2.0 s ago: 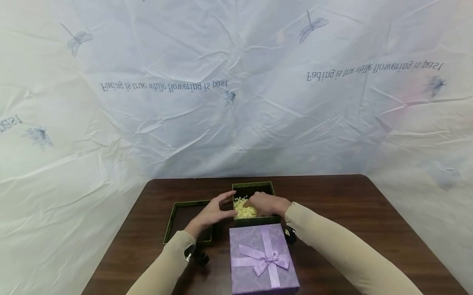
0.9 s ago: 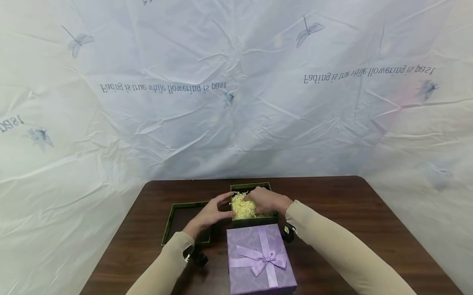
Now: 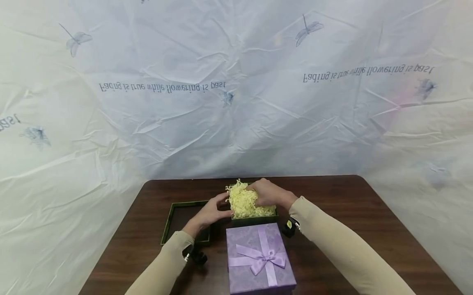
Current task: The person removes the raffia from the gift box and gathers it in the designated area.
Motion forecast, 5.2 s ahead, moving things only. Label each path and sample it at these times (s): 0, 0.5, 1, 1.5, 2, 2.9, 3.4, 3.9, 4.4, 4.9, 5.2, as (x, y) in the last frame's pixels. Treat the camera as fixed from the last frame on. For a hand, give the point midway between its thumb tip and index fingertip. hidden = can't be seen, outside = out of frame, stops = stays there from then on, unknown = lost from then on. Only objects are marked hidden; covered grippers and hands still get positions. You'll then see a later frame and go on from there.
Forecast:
clump of yellow raffia: (248, 202) (249, 197) (253, 195) (258, 188) (266, 184) (291, 185) (299, 190) (307, 197) (312, 204) (316, 208) (317, 208)
right hand: (253, 198) (255, 192) (260, 187) (267, 179) (275, 176) (301, 176) (309, 182) (317, 189) (320, 195) (322, 201) (323, 201)

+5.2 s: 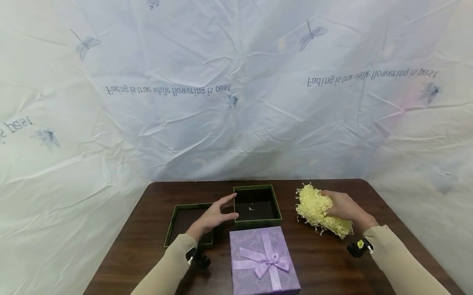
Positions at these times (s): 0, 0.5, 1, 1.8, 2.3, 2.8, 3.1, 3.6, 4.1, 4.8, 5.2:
clump of yellow raffia: (320, 211) (322, 214) (323, 219) (323, 219) (324, 220) (334, 219) stops
left hand: (239, 206) (239, 206) (239, 206) (238, 206) (238, 206) (236, 207) (234, 211) (232, 217) (230, 228) (232, 244) (233, 251)
right hand: (326, 203) (327, 207) (328, 210) (326, 212) (323, 212) (326, 205) (325, 200) (316, 203) (310, 216) (300, 230) (295, 236)

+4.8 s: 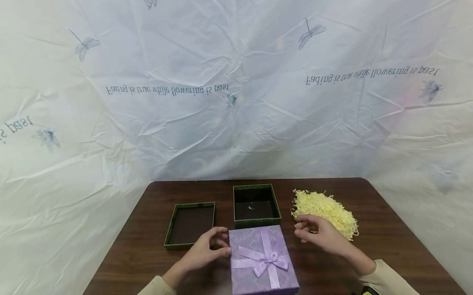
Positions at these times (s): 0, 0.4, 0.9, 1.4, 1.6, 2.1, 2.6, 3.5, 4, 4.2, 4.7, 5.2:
purple gift box lid with ribbon bow: (261, 258) (261, 258) (261, 258) (262, 259) (263, 259) (262, 258) (261, 253) (257, 222) (255, 211) (254, 208) (252, 200) (252, 195)
left hand: (231, 243) (232, 249) (234, 252) (235, 253) (235, 252) (235, 250) (234, 244) (230, 213) (229, 204) (229, 200) (226, 195) (226, 194)
right hand: (299, 228) (294, 235) (288, 247) (286, 249) (287, 249) (288, 248) (288, 242) (284, 210) (282, 200) (282, 196) (282, 193) (284, 192)

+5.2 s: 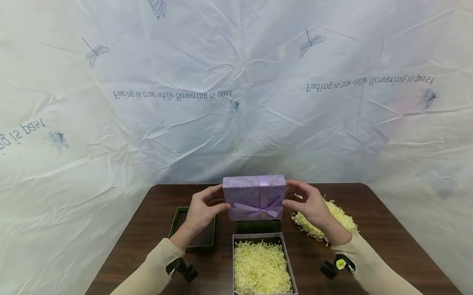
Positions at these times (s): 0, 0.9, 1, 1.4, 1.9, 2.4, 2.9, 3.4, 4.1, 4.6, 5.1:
left hand: (229, 197) (227, 201) (226, 202) (225, 206) (226, 205) (223, 203) (224, 205) (226, 206) (226, 206) (223, 195) (228, 201)
right hand: (285, 195) (287, 200) (287, 200) (288, 202) (288, 205) (292, 184) (289, 185) (282, 191) (279, 196) (283, 196) (279, 200)

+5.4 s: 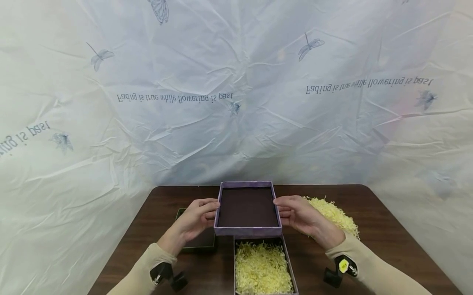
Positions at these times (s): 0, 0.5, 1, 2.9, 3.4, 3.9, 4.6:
purple gift box lid with ribbon bow: (248, 208) (229, 219) (214, 233) (181, 267) (179, 271) (179, 273) (178, 275)
left hand: (222, 205) (204, 217) (192, 231) (153, 272) (152, 279) stops
right hand: (274, 205) (255, 218) (241, 232) (206, 271) (206, 280) (202, 284) (195, 279)

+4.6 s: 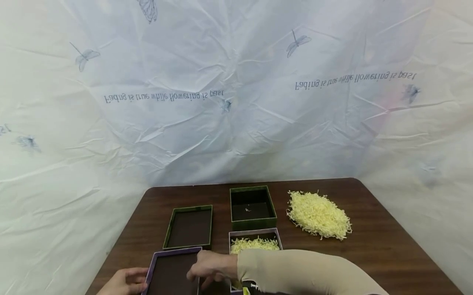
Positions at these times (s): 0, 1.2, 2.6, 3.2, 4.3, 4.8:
left hand: (147, 283) (160, 251) (220, 248) (233, 254) (236, 259) (235, 258)
right hand: (191, 278) (206, 244) (236, 251) (240, 270) (247, 285) (250, 287)

